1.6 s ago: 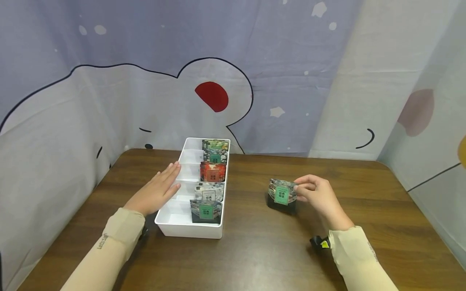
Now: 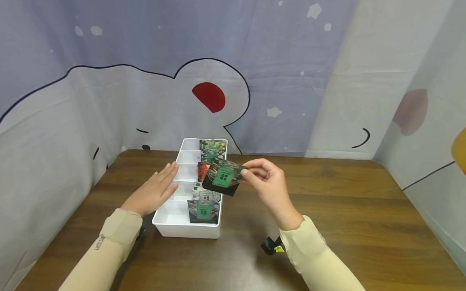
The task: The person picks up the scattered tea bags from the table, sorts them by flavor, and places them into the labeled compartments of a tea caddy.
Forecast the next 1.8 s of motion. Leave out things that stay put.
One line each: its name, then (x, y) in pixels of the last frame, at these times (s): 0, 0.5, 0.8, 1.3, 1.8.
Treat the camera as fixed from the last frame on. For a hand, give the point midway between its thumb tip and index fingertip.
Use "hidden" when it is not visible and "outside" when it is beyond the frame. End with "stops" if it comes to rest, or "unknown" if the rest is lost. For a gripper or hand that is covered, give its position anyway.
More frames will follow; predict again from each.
dark tea bag with green label: (224, 177) (207, 192) (203, 201) (204, 204) (203, 214)
right hand: (240, 169) (223, 182) (216, 191) (216, 195) (221, 196)

